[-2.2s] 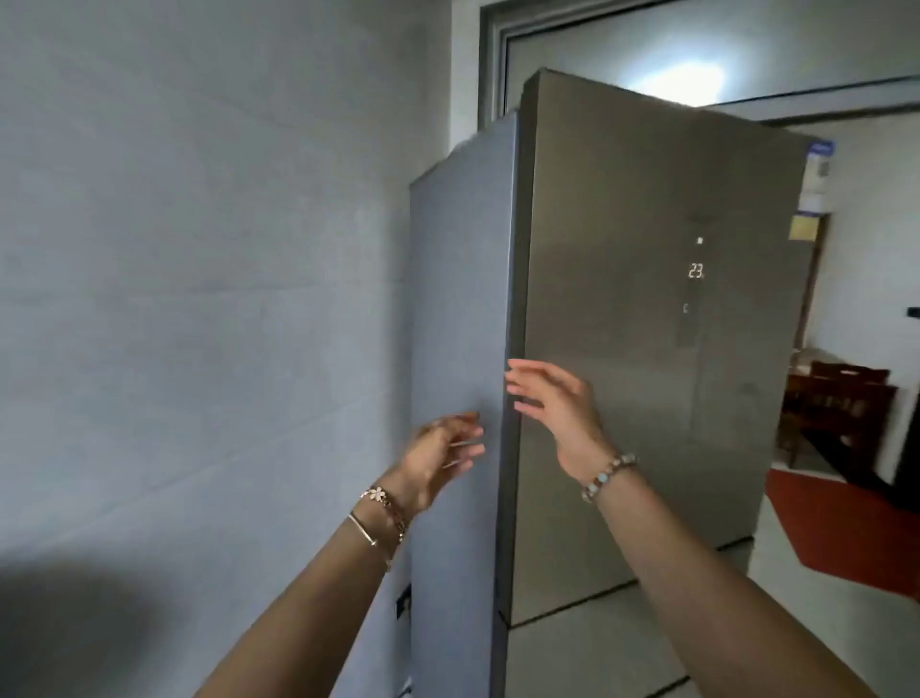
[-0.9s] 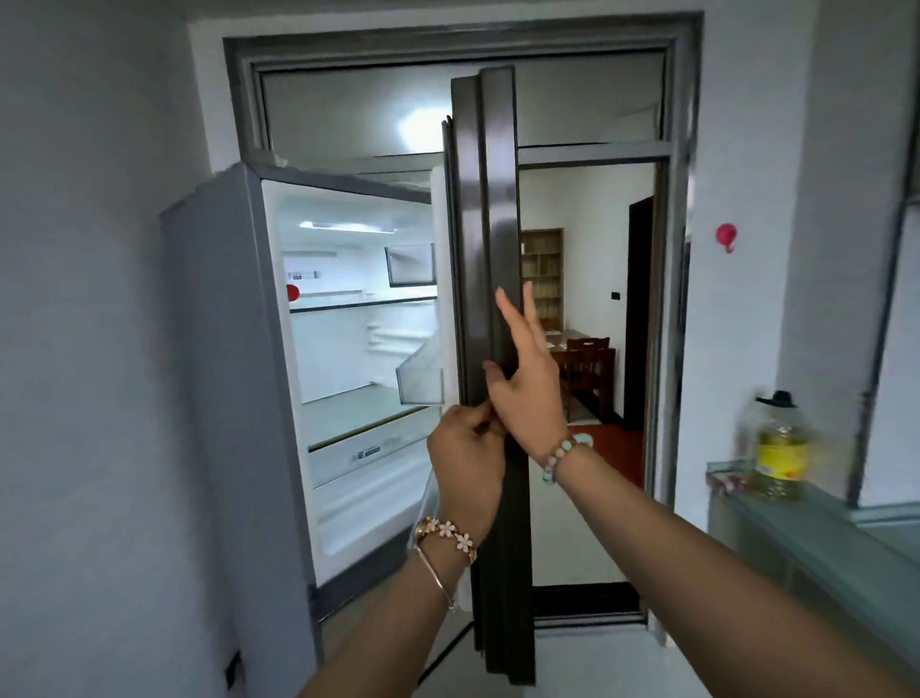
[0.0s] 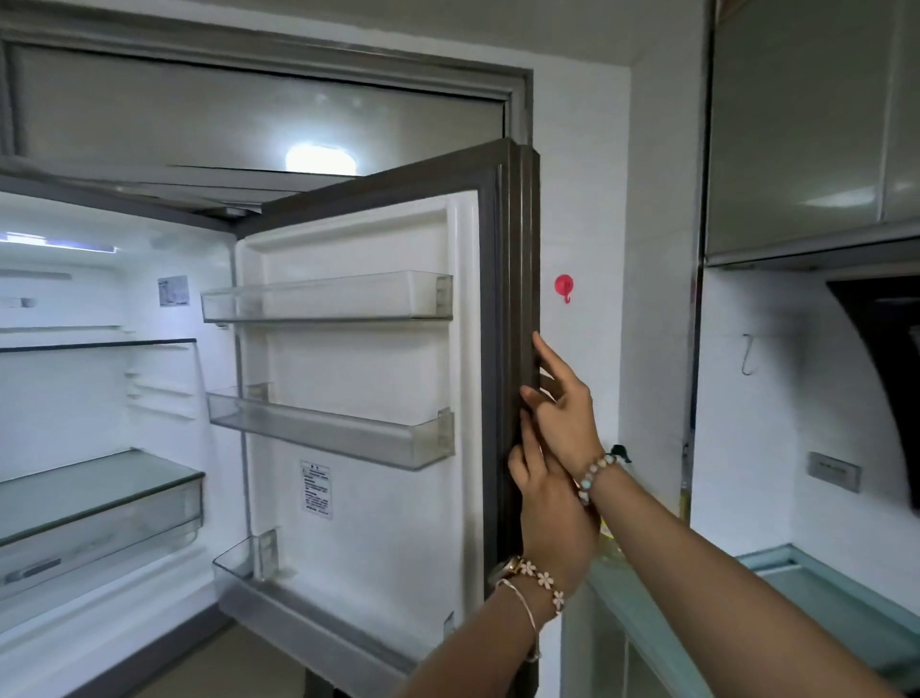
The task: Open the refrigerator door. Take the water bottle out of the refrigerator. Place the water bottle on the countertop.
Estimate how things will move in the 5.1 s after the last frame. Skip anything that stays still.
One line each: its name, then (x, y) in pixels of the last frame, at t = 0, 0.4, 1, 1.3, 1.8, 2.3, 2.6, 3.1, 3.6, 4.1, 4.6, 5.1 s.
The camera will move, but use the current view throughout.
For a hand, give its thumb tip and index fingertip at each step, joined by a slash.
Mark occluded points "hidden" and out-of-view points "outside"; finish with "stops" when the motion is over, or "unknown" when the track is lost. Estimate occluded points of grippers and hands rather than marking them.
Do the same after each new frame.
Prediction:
gray upper refrigerator door: (381, 425) (401, 409) (370, 401) (370, 401) (370, 401) (370, 401) (370, 401) (370, 401) (370, 401) hidden hidden hidden
left hand: (592, 456)/(559, 404) (582, 448)/(564, 398) (274, 438)/(298, 442) (38, 501)/(85, 497) outside outside outside outside outside outside unknown
right hand: (529, 395)/(533, 339) (546, 384)/(550, 340) (387, 404)/(383, 365) (224, 452)/(212, 421) (106, 415)/(85, 398) (73, 371)/(53, 364) (49, 367)/(34, 361) outside/(6, 339) outside outside unknown

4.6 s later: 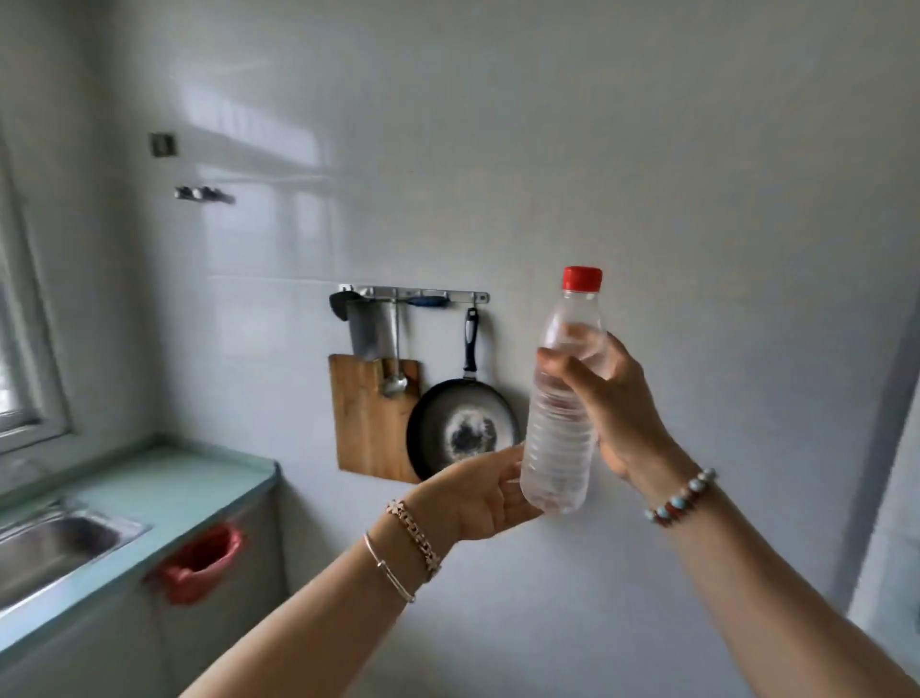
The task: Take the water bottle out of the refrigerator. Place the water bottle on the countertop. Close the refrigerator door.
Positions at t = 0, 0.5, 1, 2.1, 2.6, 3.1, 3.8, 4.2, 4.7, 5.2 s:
clear water bottle with red cap: (566, 393) outside hidden hidden hidden hidden hidden hidden hidden hidden
left hand: (540, 456)/(554, 474) outside unknown
right hand: (542, 360)/(551, 338) outside unknown

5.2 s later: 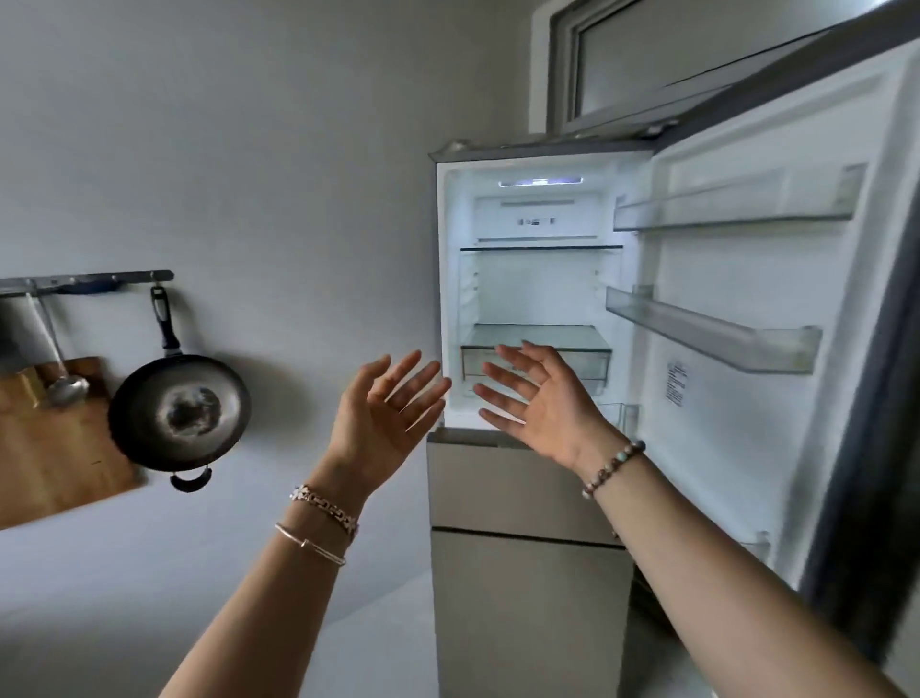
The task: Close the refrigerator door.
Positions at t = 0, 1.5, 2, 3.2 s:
gray upper refrigerator door: (762, 338) (775, 321) (571, 298) (510, 282)
left hand: (398, 364)/(424, 358) (878, 440)/(757, 376) (512, 371)/(500, 376) (425, 327)/(434, 321)
right hand: (513, 349)/(493, 355) (847, 287)/(867, 243) (487, 309)/(481, 297) (414, 285)/(409, 286)

